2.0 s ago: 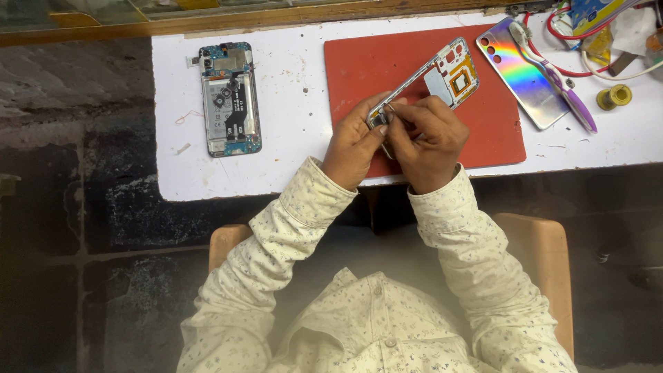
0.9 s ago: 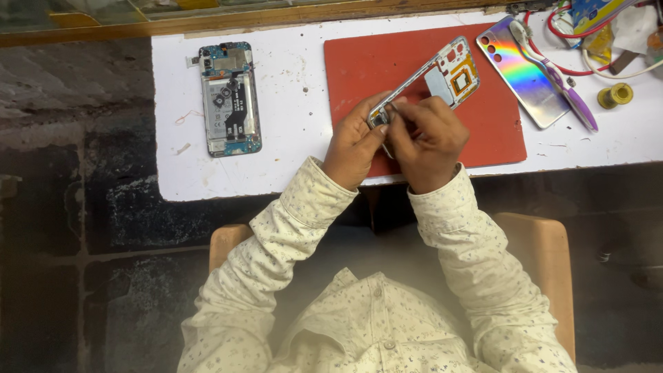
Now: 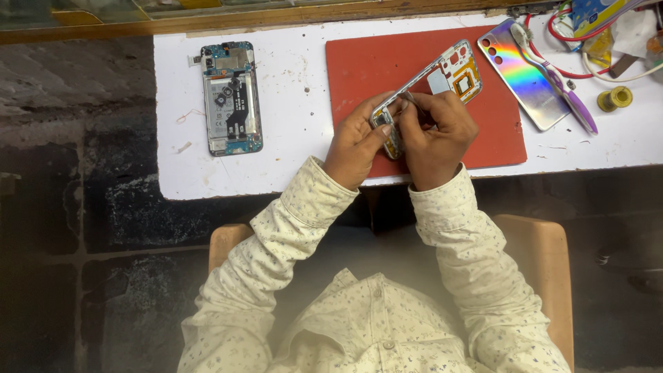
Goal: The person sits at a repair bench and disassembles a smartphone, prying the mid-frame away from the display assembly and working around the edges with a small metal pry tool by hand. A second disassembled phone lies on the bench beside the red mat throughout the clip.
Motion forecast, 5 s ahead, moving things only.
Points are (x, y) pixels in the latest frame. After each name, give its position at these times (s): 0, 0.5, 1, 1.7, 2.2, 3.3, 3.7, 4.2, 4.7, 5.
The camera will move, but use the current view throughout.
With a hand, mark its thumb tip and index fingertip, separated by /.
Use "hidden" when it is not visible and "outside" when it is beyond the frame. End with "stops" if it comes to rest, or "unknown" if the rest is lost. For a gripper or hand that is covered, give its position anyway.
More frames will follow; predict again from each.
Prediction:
silver phone mid-frame: (427, 99) (425, 99) (426, 99) (427, 100) (435, 94) (408, 83) (409, 79) (417, 81) stops
small metal pry tool: (404, 98) (406, 97) (408, 96) (392, 110) (497, 65) (468, 73) (468, 72) (478, 71) (484, 74) (489, 75)
left hand: (390, 127)/(397, 95) (389, 126)/(396, 94) (389, 128)/(397, 95) (388, 125)/(398, 96) (384, 118)/(393, 92) (363, 69)/(375, 66) (382, 60)/(369, 70) (365, 64)/(382, 61) (377, 64)/(374, 68) (370, 70)/(369, 70)
right hand: (407, 102)/(408, 97) (408, 101)/(410, 94) (412, 99)/(412, 94) (397, 113)/(398, 105) (496, 68)/(499, 68) (461, 74)/(463, 74) (463, 74)/(463, 74) (474, 72)/(475, 72) (477, 74)/(479, 74) (480, 75)/(484, 76)

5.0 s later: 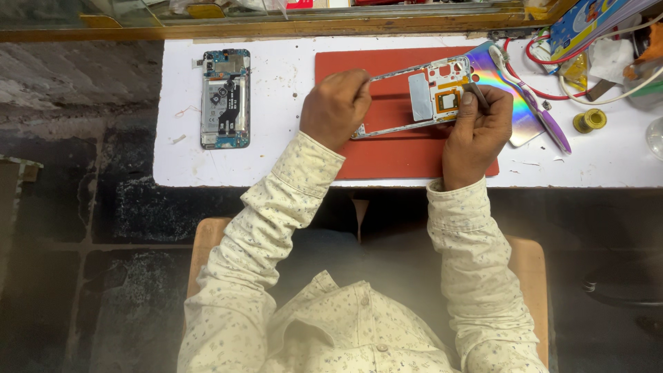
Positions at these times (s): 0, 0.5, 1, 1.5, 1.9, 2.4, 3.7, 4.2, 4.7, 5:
silver phone mid-frame: (410, 97) (412, 100) (414, 100) (477, 71) (458, 81) (436, 92) (400, 111) (406, 118) (412, 123) (415, 124)
small metal pry tool: (478, 95) (478, 95) (481, 96) (532, 99) (525, 100) (511, 99) (478, 91) (404, 107) (398, 116) (402, 116)
left hand: (364, 85)/(363, 85) (366, 95)/(365, 93) (363, 83)/(356, 80) (408, 234)/(429, 212) (428, 224)/(434, 170) (390, 87)/(390, 68) (379, 115)/(389, 84) (380, 143)/(394, 94) (389, 147)/(404, 102) (387, 152)/(405, 104)
right hand: (469, 95)/(472, 96) (469, 94)/(472, 94) (478, 97)/(480, 97) (529, 99)/(529, 95) (523, 97)/(525, 95) (504, 97)/(506, 98) (477, 92)/(479, 93) (406, 112)/(407, 101) (402, 121)/(404, 110) (403, 120)/(404, 111)

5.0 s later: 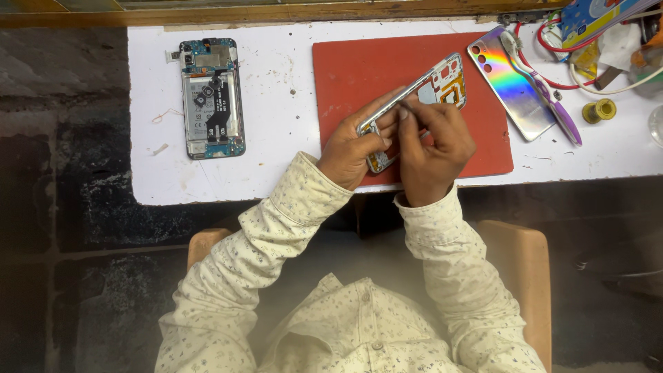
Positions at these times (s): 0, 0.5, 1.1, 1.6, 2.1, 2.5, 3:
small metal pry tool: (404, 108) (399, 111) (394, 116) (408, 99) (388, 109) (399, 99) (394, 103)

